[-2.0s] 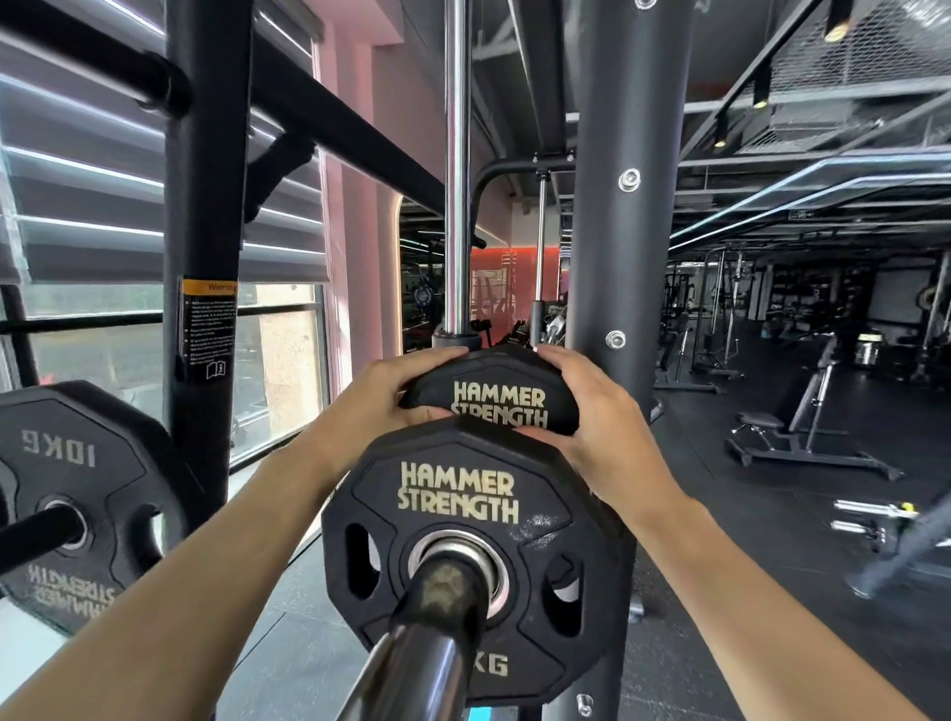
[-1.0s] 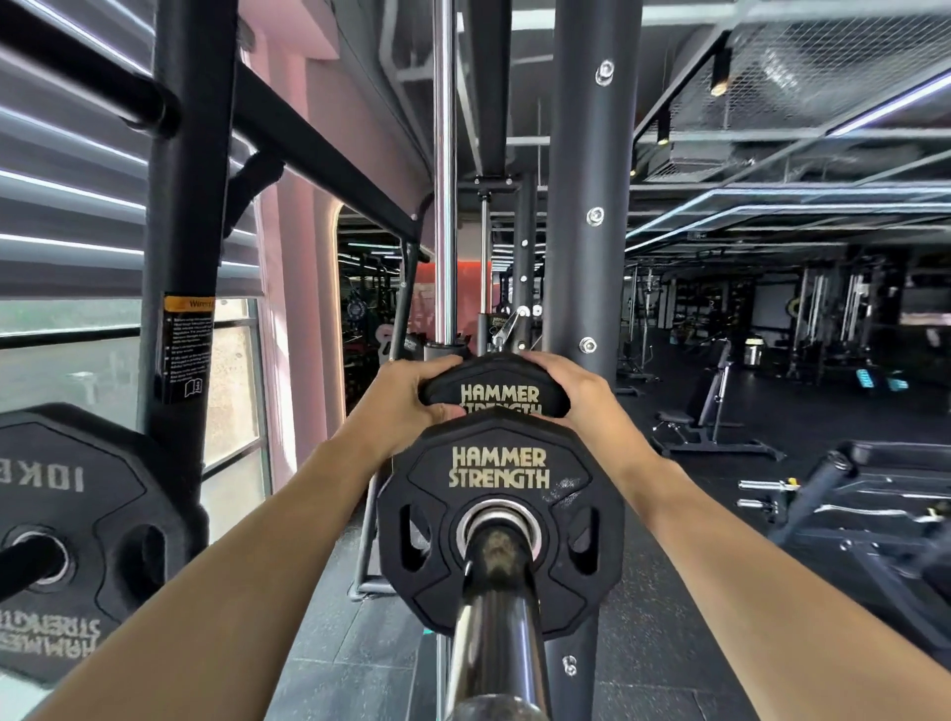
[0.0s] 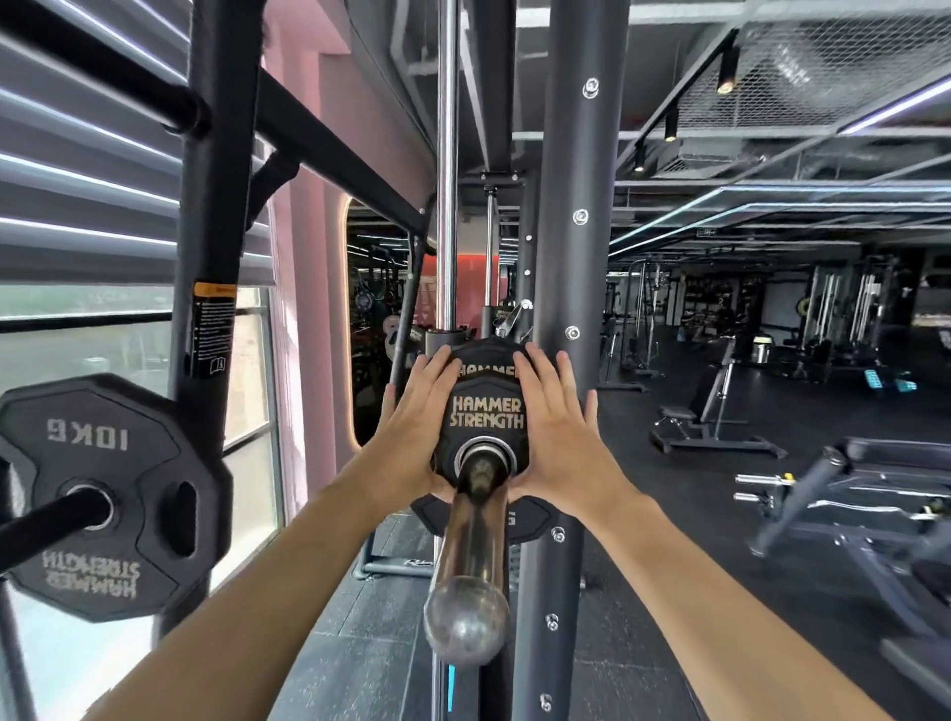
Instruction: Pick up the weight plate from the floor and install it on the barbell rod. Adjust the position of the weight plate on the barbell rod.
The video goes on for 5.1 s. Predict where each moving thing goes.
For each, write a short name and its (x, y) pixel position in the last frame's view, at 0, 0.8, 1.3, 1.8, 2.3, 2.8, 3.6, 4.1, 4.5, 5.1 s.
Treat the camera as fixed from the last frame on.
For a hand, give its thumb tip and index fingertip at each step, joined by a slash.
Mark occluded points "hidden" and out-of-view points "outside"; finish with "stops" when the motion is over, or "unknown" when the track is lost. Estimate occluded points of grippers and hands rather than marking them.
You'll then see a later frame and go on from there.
left hand: (462, 491)/(456, 356) (458, 475)/(463, 356) (454, 475)/(465, 359) (515, 388)/(509, 334) (926, 566)/(784, 437) outside/(855, 530) (765, 490)/(720, 470) (748, 458)/(715, 448) (736, 435)/(705, 429) (700, 405)/(678, 401)
right hand: (489, 497)/(523, 350) (486, 468)/(515, 360) (489, 470)/(516, 360) (559, 424)/(588, 357) (912, 544)/(878, 472) outside/(945, 557) (773, 484)/(774, 469) (764, 458)/(763, 451) (750, 441)/(747, 436) (708, 405)/(707, 403)

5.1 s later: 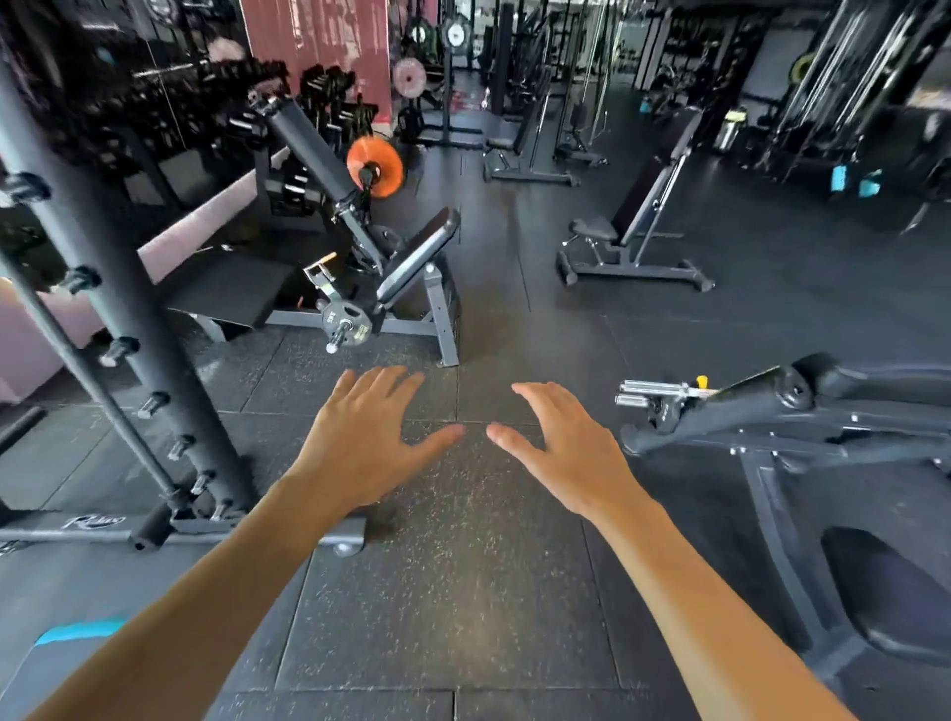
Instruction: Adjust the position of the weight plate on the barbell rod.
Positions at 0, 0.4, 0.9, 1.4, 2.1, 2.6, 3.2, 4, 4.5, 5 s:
black 5 kg weight plate: hidden hidden (21, 24) (21, 24) (21, 24) (21, 24) (38, 13) (74, 8) (69, 13) (83, 2)
left hand: (463, 419)/(424, 362) (514, 300)/(478, 275) (522, 212)/(478, 204) (414, 173)/(371, 171) (271, 132)/(228, 134) (156, 38)/(105, 21) outside (77, 6)/outside (36, 5)/outside outside
right hand: (496, 414)/(516, 373) (536, 290)/(541, 270) (529, 210)/(522, 196) (417, 171)/(404, 165) (277, 126)/(244, 117) (165, 40)/(119, 10) outside (108, 24)/outside (119, 38)/outside (127, 40)/outside

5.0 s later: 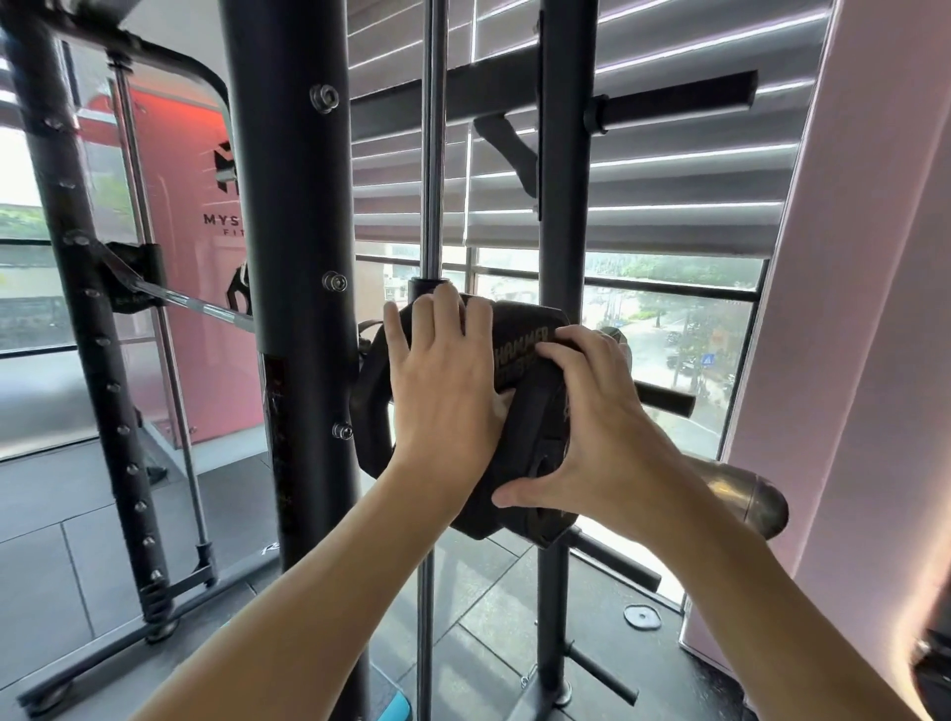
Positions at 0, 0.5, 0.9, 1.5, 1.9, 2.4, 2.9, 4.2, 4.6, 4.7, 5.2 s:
small black 2.5 kg weight plate: (547, 443) (551, 440) (551, 440) (551, 440) (551, 440) (551, 440) (555, 440) (468, 410) stops
black 5 kg weight plate: (498, 421) (489, 419) (472, 413) (449, 398) (450, 397) (449, 399) (460, 410) (438, 392) stops
left hand: (506, 379)/(469, 328) (508, 409)/(427, 295) (491, 400)/(394, 298) (446, 372)/(399, 304) (444, 372)/(401, 304) (452, 347)/(423, 294) (546, 452)/(541, 349) (440, 316)/(443, 284) (440, 326)/(435, 293) (456, 342)/(435, 297) (465, 357)/(435, 294)
right hand: (485, 509)/(532, 347) (521, 350)/(503, 271) (509, 357)/(493, 280) (478, 349)/(453, 286) (476, 350)/(450, 273) (485, 282)/(475, 282) (579, 481)/(561, 328) (440, 444)/(488, 311) stops

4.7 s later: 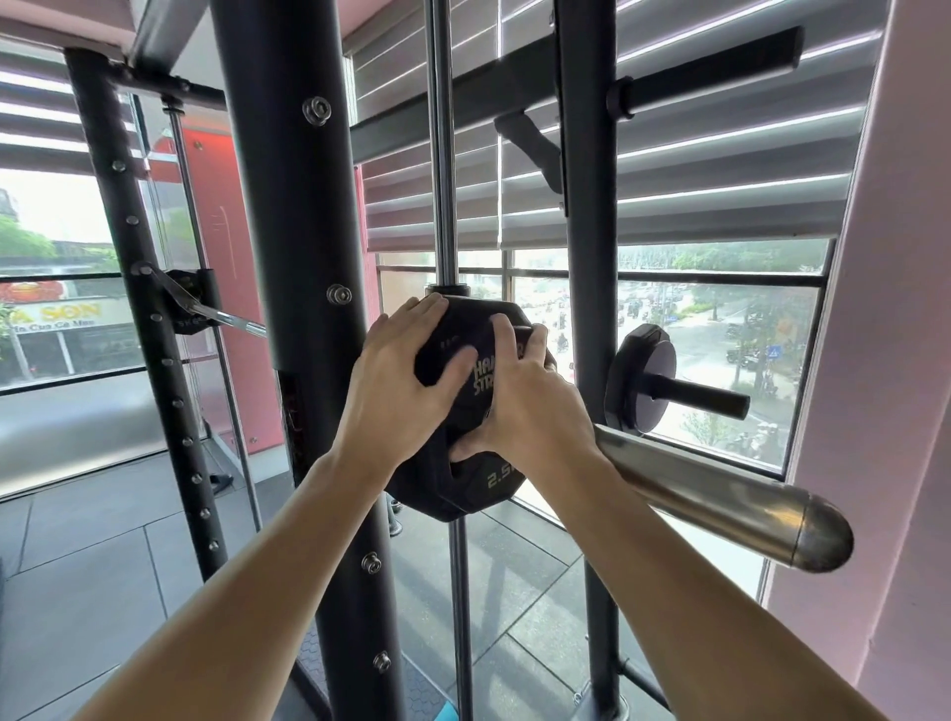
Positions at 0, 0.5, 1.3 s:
black 5 kg weight plate: (450, 406) (447, 406) (380, 413)
left hand: (463, 350)/(442, 303) (473, 365)/(441, 301) (434, 400)/(418, 303)
right hand: (455, 462)/(496, 316) (454, 458)/(499, 316) (469, 442)/(486, 304)

